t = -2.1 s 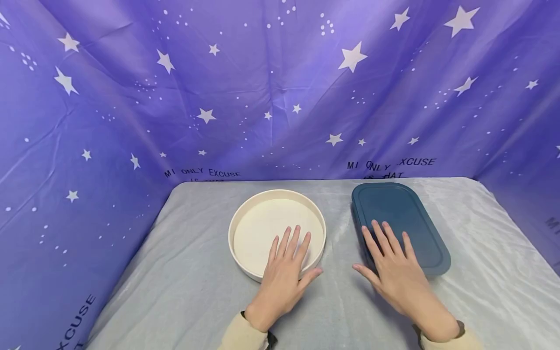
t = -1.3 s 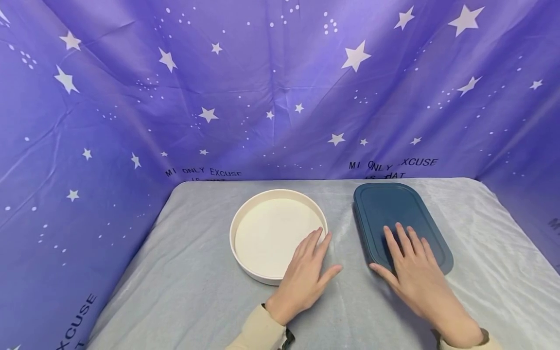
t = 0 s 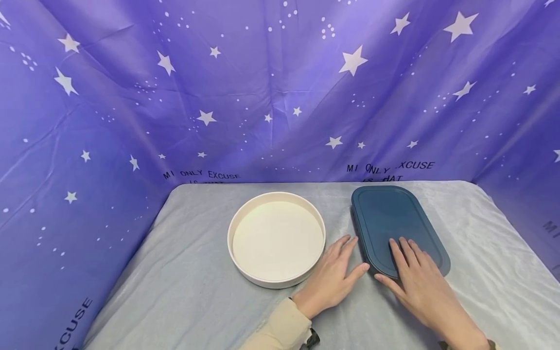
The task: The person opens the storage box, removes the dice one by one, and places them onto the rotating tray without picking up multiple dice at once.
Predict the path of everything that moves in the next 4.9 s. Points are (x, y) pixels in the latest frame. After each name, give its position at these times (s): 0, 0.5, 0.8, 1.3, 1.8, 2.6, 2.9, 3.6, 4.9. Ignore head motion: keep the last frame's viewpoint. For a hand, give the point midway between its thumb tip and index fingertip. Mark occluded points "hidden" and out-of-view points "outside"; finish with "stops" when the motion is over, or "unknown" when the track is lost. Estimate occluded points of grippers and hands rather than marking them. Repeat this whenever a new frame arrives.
dark teal box lid: (400, 229) (400, 229) (400, 229) (400, 230) (400, 229) (404, 221) (408, 218) (428, 213) (460, 211)
right hand: (388, 259) (388, 260) (389, 261) (389, 261) (391, 261) (411, 244) (424, 240) (458, 243) (504, 242)

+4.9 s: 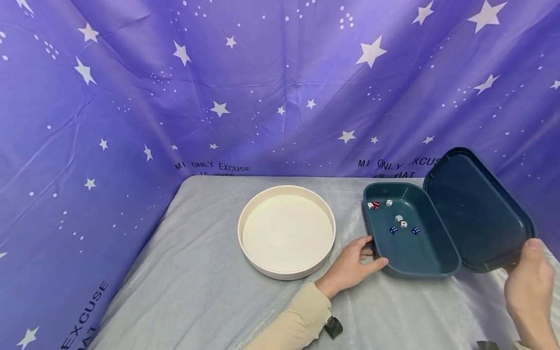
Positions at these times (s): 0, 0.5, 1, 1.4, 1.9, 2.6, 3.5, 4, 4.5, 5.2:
dark teal box lid: (478, 209) (481, 222) (488, 228) (489, 232) (485, 236) (479, 242) stops
left hand: (386, 249) (386, 249) (386, 249) (385, 249) (385, 247) (377, 241) (348, 225) (322, 218) (286, 217) (252, 216)
right hand: (524, 242) (542, 242) (557, 242) (555, 245) unknown

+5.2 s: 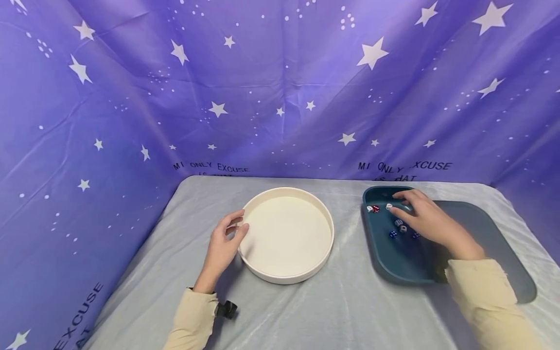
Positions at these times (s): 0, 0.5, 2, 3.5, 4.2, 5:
red die: (375, 209) (375, 209) (376, 208) (371, 197) (348, 197) (323, 204)
right hand: (396, 203) (388, 202) (380, 211) (375, 199) (350, 200) (326, 206)

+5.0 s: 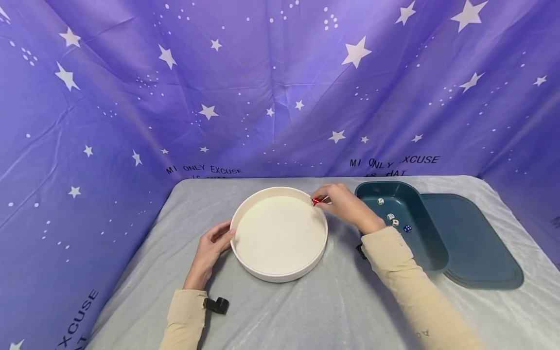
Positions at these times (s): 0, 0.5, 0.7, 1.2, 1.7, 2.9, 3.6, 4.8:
red die: (315, 201) (303, 210) (300, 213) (298, 216) stops
right hand: (318, 203) (305, 213) (302, 216) (300, 220) (302, 219) (325, 200) (348, 198) (370, 203)

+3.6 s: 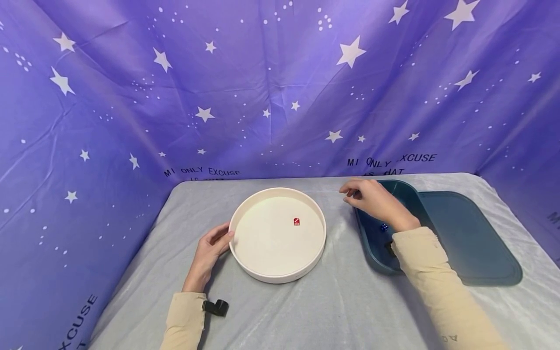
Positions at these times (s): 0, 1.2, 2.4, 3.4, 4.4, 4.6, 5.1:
white die: (360, 203) (360, 203) (360, 205) (359, 198) (339, 199) (331, 201) (314, 208)
right hand: (346, 197) (368, 202) (364, 207) (364, 199) (343, 199) (336, 201) (318, 209)

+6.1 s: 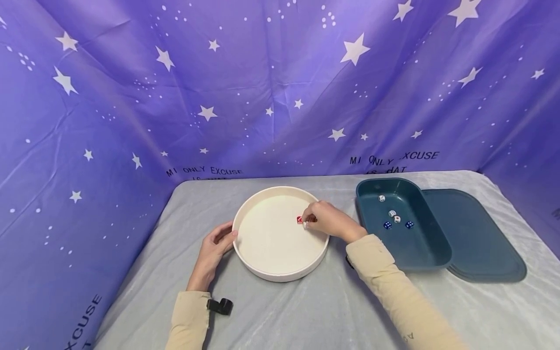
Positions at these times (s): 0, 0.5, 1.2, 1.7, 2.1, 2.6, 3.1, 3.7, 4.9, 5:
right hand: (308, 225) (310, 222) (324, 209) (337, 201) (350, 199) (362, 199) (371, 199) (380, 198) (382, 205) (382, 204)

